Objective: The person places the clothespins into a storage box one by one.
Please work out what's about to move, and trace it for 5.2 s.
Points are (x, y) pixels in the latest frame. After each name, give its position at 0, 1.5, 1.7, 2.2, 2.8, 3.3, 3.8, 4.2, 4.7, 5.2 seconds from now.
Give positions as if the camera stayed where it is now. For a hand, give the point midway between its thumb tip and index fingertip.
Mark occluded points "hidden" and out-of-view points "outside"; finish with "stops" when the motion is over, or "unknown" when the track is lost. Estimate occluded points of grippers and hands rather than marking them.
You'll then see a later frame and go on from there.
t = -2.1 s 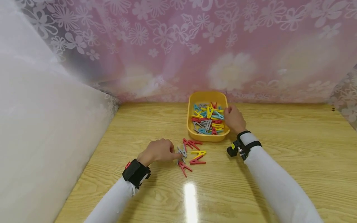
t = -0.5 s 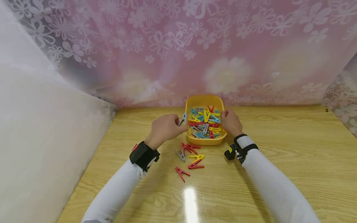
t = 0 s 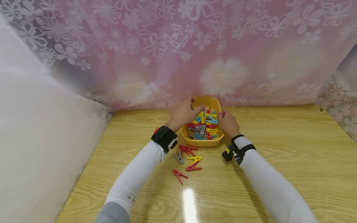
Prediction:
red clothespin: (179, 176) (180, 176) (181, 176) (187, 166) (195, 109) hidden hidden hidden hidden hidden
left hand: (201, 106) (185, 178) (186, 177) (193, 168) (200, 111) (192, 108) (186, 124) (176, 147) (175, 155) (174, 156)

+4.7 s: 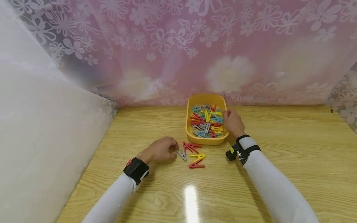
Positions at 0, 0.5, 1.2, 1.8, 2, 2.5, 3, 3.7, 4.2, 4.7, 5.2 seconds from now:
gray clothespin: (182, 155) (181, 156) (179, 148) (195, 113) (200, 109) hidden hidden hidden hidden hidden hidden
red clothespin: (186, 146) (186, 146) (186, 146) (186, 146) (186, 146) (186, 146) (186, 146) (187, 148) (184, 149) (183, 149) (181, 126)
left hand: (179, 153) (178, 153) (177, 148) (195, 115) (204, 106) (200, 116) (196, 141) (191, 151) (189, 153) (188, 153) (187, 126)

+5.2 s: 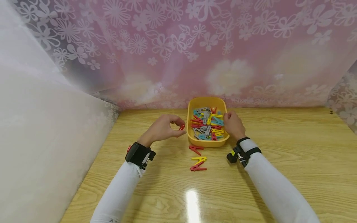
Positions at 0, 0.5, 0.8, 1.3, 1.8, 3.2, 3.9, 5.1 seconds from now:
red clothespin: (182, 128) (199, 104) hidden hidden hidden hidden hidden hidden
red clothespin: (197, 167) (197, 167) (197, 167) (197, 167) (197, 167) hidden (199, 123) hidden
left hand: (188, 128) (205, 104) (207, 102) (196, 124) (202, 162) (207, 170) (208, 126) (194, 120)

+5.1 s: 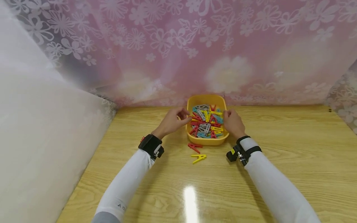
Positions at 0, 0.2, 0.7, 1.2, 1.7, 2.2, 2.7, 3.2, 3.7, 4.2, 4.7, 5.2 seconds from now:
yellow clothespin: (199, 158) (199, 158) (199, 158) (198, 159) (198, 157) (200, 124) (206, 104) (205, 98) (202, 128) stops
left hand: (193, 118) (190, 128) (194, 155) (195, 161) (194, 158) (196, 128) (205, 105) (209, 98) (202, 107) (194, 130) (202, 151) (201, 152)

